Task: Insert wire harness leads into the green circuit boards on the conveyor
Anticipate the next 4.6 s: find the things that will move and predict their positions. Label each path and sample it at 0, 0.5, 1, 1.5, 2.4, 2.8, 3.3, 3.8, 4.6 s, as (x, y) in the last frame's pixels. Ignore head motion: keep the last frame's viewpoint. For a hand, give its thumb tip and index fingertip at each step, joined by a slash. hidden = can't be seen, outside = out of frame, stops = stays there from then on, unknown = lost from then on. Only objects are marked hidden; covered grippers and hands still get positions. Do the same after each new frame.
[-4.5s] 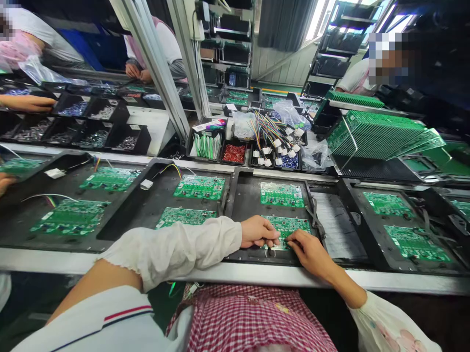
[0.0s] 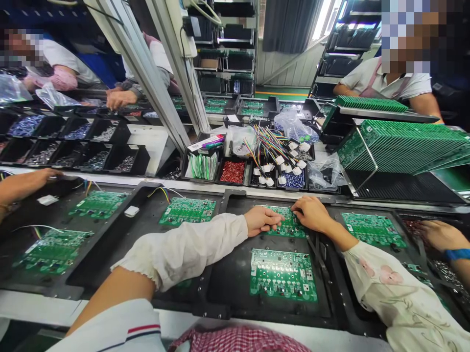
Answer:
left hand: (284, 220)/(283, 221) (278, 221)/(282, 221) (283, 222)/(283, 223) (284, 228)/(283, 236) (290, 265)/(288, 265) (277, 221)/(273, 223) (259, 171)/(259, 165) (259, 183)/(262, 178) (264, 176)/(266, 172)
right hand: (297, 212)/(292, 212) (292, 211)/(291, 210) (294, 212)/(292, 211) (288, 227)/(287, 224) (302, 258)/(304, 259) (294, 256)/(294, 257) (304, 259)/(300, 260) (303, 259)/(300, 260) (298, 215)/(294, 212)

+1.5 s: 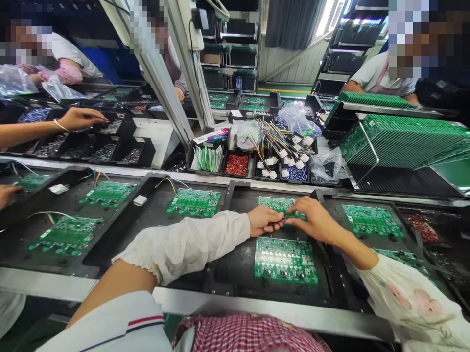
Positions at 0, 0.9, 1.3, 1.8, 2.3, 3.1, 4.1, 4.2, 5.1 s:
left hand: (286, 215)/(285, 223) (293, 249)/(290, 249) (280, 209)/(276, 211) (262, 163)/(262, 158) (262, 175)/(264, 171) (267, 168)/(269, 164) (263, 172)/(263, 172) (261, 173)/(262, 173) (276, 167)/(277, 168)
right hand: (290, 215)/(289, 213) (303, 244)/(306, 245) (296, 240)/(296, 242) (305, 244)/(302, 246) (304, 245)/(301, 246) (300, 204)/(296, 201) (297, 197)/(297, 200) (296, 197)/(297, 200) (311, 236)/(310, 237)

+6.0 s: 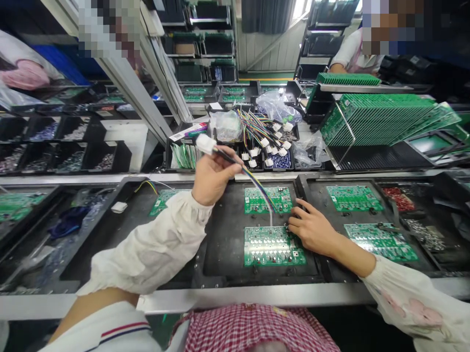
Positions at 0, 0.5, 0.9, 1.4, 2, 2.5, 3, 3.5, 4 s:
multicolored wire harness with white connector: (236, 164) (257, 195) (241, 192) (210, 192) (200, 183) (199, 182) stops
left hand: (240, 163)/(235, 152) (266, 196)/(261, 192) (250, 192)/(246, 189) (215, 192)/(212, 189) (199, 181)/(198, 178) (200, 179)/(198, 176) (204, 177)/(201, 175) stops
right hand: (293, 228)/(294, 233) (273, 217)/(276, 221) (254, 212)/(259, 214) (234, 220)/(237, 221) (220, 190)/(222, 191) (220, 190)/(222, 192) (215, 193)/(220, 194) (217, 193)/(220, 195) (216, 201)/(220, 203)

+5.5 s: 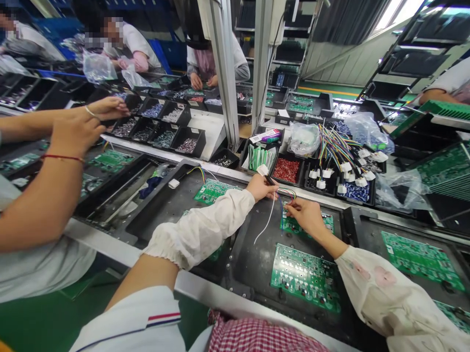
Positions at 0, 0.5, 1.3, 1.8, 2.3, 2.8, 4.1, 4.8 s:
multicolored wire harness with white connector: (275, 188) (274, 188) (276, 191) (275, 191) (281, 194) (278, 193) (233, 178) (233, 178)
black tray with two green circuit boards: (294, 254) (294, 254) (294, 254) (294, 254) (294, 254) (294, 254) (283, 248) (241, 232)
black tray with two green circuit boards: (426, 291) (426, 291) (426, 291) (426, 291) (426, 291) (426, 291) (416, 294) (349, 269)
left hand: (281, 190)/(278, 186) (280, 189)/(278, 186) (282, 193)/(279, 190) (280, 192)/(277, 189) (271, 200)/(271, 205) (272, 215)/(273, 215) (363, 194)/(362, 195) (360, 188)/(366, 196)
right hand: (285, 207)/(285, 208) (285, 209)/(286, 211) (286, 203)/(286, 205) (280, 233)/(283, 239) (300, 204)/(301, 205) (294, 203)/(295, 205) (348, 299)/(340, 291) (295, 292)/(291, 285)

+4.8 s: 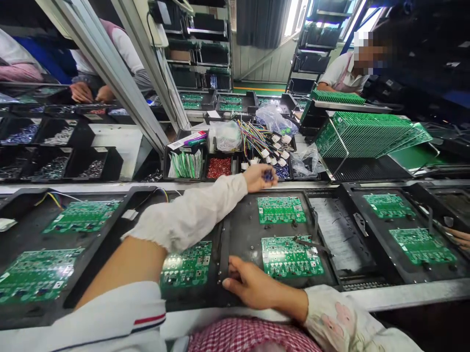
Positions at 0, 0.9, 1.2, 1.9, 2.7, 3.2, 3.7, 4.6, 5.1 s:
handful of small blue components: (268, 176) (257, 234) (253, 236) (258, 239) (260, 236) (267, 239) (267, 240) (255, 272) hidden
left hand: (272, 169)/(276, 175) (268, 224)/(267, 233) (259, 231)/(264, 229) (271, 231)/(274, 238) (278, 228)/(273, 233) (275, 229)/(279, 233) (284, 236)/(281, 237) (275, 259)/(268, 267) (276, 272)/(271, 267)
right hand: (227, 284)/(226, 279) (270, 226)/(269, 227) (271, 216)/(271, 218) (270, 224)/(269, 223) (283, 217)/(281, 218) (288, 216)/(289, 218) (293, 215)/(292, 216) (283, 270)/(275, 273) (283, 272)/(278, 274)

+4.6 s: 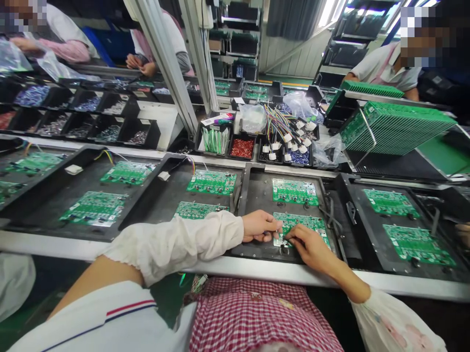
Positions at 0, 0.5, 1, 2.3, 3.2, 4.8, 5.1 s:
black tray with two green circuit boards: (400, 227) (400, 227) (400, 227) (400, 227) (400, 227) (373, 215) (375, 215)
handful of small blue components: (269, 233) hidden hidden hidden (285, 235) hidden hidden
left hand: (288, 224)/(281, 232) (288, 234)/(283, 232) (291, 233)/(285, 235) (304, 235)/(297, 240) (306, 226)/(301, 235) (258, 105)/(255, 110) (286, 159)/(283, 168)
right hand: (293, 239)/(286, 241) (293, 241)/(288, 243) (292, 241)/(287, 242) (304, 242)/(300, 242) (318, 245)/(314, 245) (332, 236)/(343, 249) (332, 207)/(331, 211)

